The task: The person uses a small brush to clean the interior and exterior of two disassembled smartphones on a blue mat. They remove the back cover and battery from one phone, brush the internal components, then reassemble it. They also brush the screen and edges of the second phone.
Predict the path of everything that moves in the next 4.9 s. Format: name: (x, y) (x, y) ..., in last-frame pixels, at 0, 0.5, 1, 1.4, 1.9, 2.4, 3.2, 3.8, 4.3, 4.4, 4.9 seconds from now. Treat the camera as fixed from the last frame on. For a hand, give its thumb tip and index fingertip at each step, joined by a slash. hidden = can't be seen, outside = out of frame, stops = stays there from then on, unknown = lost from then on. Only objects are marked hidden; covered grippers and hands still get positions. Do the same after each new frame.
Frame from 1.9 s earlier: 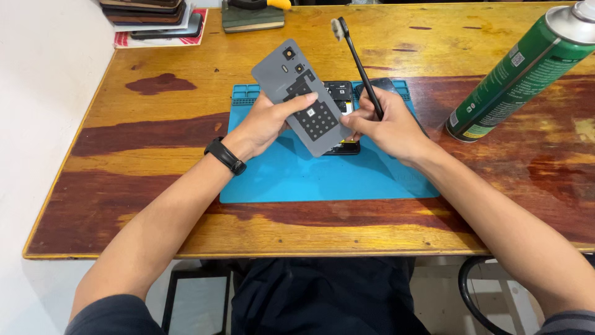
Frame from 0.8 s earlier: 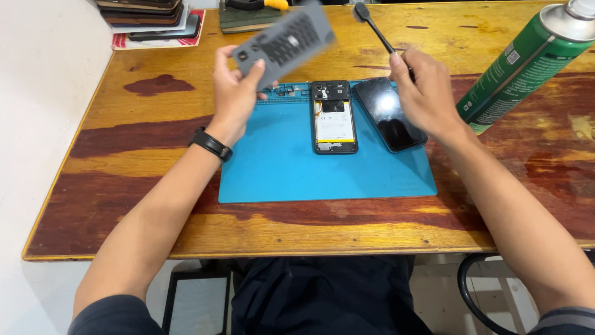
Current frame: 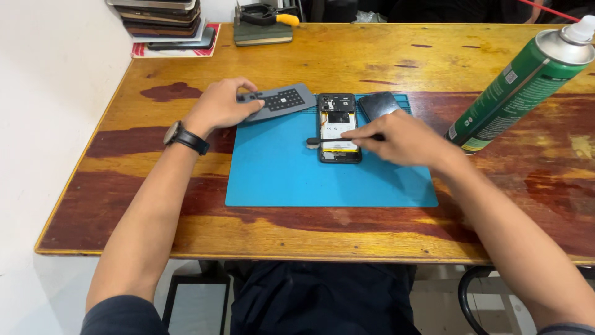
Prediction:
black toothbrush: (351, 139) (364, 111) (342, 109) (373, 82) (390, 76) (375, 97) (361, 92) (359, 100) (341, 127) (336, 131) (347, 132)
black smartphone with exposed battery: (338, 128) (338, 128) (338, 126) (344, 125) (340, 110) (338, 116) (336, 114) (331, 134) (331, 155) (330, 156) (324, 161)
left hand: (261, 104)/(253, 90) (270, 105)/(254, 93) (296, 122)/(289, 96) (306, 133)/(299, 108) (304, 93)/(300, 88) (300, 91)/(309, 87) (302, 94)/(302, 92) (289, 117)/(300, 107) (276, 159)/(288, 141) (273, 160)/(290, 148) (281, 185)/(289, 142)
right hand: (357, 144)/(343, 137) (349, 146)/(381, 134) (339, 166)/(363, 128) (383, 111)/(376, 120) (363, 110)/(365, 105) (357, 114)/(361, 120) (351, 127)/(363, 107) (367, 101)/(375, 132) (347, 187)/(370, 145) (344, 187)/(362, 147) (347, 129)/(363, 137)

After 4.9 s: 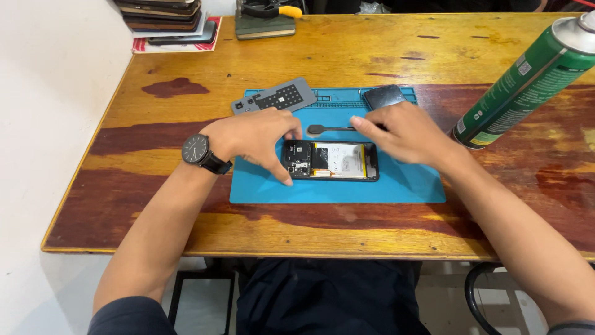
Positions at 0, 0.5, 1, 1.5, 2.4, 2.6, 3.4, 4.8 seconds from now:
black toothbrush: (351, 128) (336, 149) (393, 126) (378, 130) (361, 140) (372, 133) (334, 139) (336, 148)
black smartphone with exposed battery: (330, 160) (329, 160) (306, 161) (305, 158) (307, 160) (308, 160) (333, 161) (334, 160)
left hand: (285, 184)/(292, 139) (285, 183)/(288, 142) (262, 182)/(269, 140) (261, 179)/(268, 138) (263, 181)/(271, 142) (266, 181)/(269, 141) (296, 183)/(300, 130) (282, 191)/(302, 142)
right hand: (351, 126)/(368, 134) (338, 153)/(361, 154) (396, 112)/(425, 130) (385, 122)/(401, 125) (373, 124)/(385, 132) (381, 118)/(390, 121) (343, 122)/(359, 137) (338, 132)/(355, 144)

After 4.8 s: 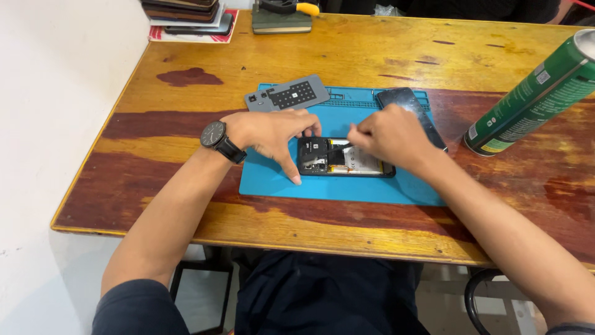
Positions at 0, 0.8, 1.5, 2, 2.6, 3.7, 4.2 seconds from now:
black toothbrush: (348, 146) (367, 160) (367, 152) (379, 149) (393, 150) (391, 140) (373, 151)
black smartphone with exposed battery: (345, 157) (345, 157) (346, 158) (345, 155) (343, 156) (328, 156) (326, 158)
left hand: (293, 185)/(314, 139) (296, 183)/(314, 138) (297, 183)/(314, 140) (300, 181)/(316, 138) (309, 179)/(318, 139) (290, 174)/(305, 136) (292, 176)/(304, 138)
right hand: (351, 131)/(367, 143) (379, 140)/(385, 138) (376, 132)/(387, 135) (391, 129)/(403, 128) (405, 132)/(419, 130) (395, 120)/(403, 117) (381, 128)/(393, 128)

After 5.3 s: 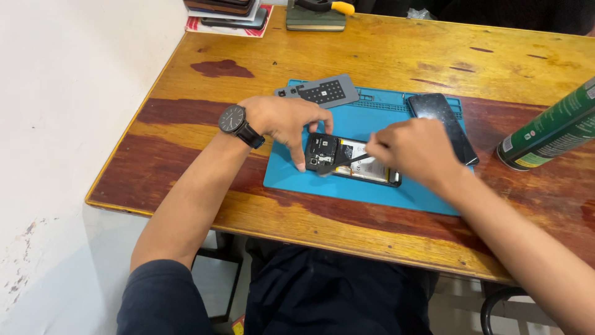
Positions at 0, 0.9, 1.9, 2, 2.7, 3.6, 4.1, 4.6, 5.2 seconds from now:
black toothbrush: (361, 157) (367, 137) (352, 140) (362, 133) (368, 131) (433, 125) (419, 130) (426, 121) (414, 125)
black smartphone with exposed battery: (353, 160) (354, 159) (351, 157) (353, 159) (354, 158) (360, 158) (369, 160) (377, 148) (376, 151)
left hand: (294, 173)/(324, 133) (296, 171)/(320, 131) (298, 171)/(324, 130) (297, 172)/(323, 129) (296, 173)/(322, 128) (321, 175)/(328, 130) (336, 166)/(332, 150) (347, 152)/(339, 141) (333, 161)/(371, 138)
right hand: (372, 137)/(385, 147) (372, 120)/(390, 135) (356, 134)/(379, 145) (362, 127)/(385, 140) (372, 119)/(393, 132) (449, 103)/(459, 109) (433, 109)/(444, 123) (435, 96)/(453, 127) (419, 115)/(445, 134)

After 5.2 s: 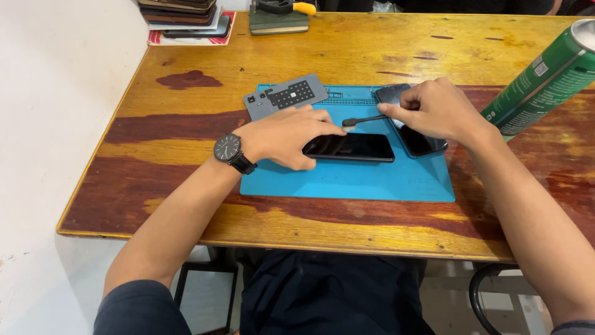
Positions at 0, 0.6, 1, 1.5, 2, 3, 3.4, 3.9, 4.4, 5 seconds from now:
black toothbrush: (382, 117) (399, 144) (367, 161) (379, 153) (386, 139) (354, 130) (344, 135) (343, 132) (348, 152) (343, 140)
black smartphone with exposed battery: (348, 147) (336, 153) stops
left hand: (307, 162)/(341, 135) (303, 176)/(324, 132) (281, 171)/(295, 131) (288, 178)/(297, 134) (293, 172)/(300, 132) (293, 172)/(306, 129) (286, 177)/(307, 131) (279, 165)/(291, 133) (288, 177)/(299, 134) (290, 175)/(300, 133)
right hand: (385, 107)/(413, 123) (394, 140)/(426, 142) (371, 161)/(402, 148) (384, 155)/(413, 144) (387, 139)/(417, 132) (345, 129)/(383, 131) (338, 135)/(373, 133) (334, 132)/(369, 136) (348, 155)/(383, 149) (343, 147)/(382, 144)

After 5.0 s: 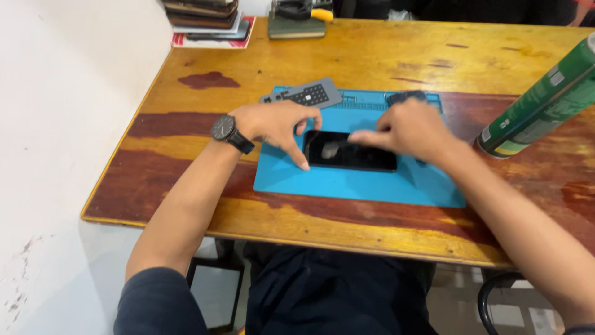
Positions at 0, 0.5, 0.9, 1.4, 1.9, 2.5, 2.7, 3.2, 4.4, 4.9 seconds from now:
black toothbrush: (354, 141) (379, 138) (393, 144) (404, 151) (409, 153) (396, 143) (376, 158) (376, 159) (363, 134) (346, 134)
left hand: (302, 172)/(313, 133) (300, 171)/(313, 131) (299, 172)/(310, 134) (301, 172)/(311, 133) (300, 172)/(309, 134) (300, 171)/(308, 134) (303, 172)/(309, 132) (301, 177)/(311, 137) (289, 120)/(281, 86) (298, 166)/(314, 118)
right hand: (354, 148)/(393, 147) (378, 138)/(422, 142) (392, 145)/(438, 148) (406, 150)/(449, 151) (412, 151)/(455, 148) (390, 146)/(426, 150) (374, 156)/(408, 159) (374, 157)/(410, 161) (367, 136)/(374, 130) (348, 139)/(362, 135)

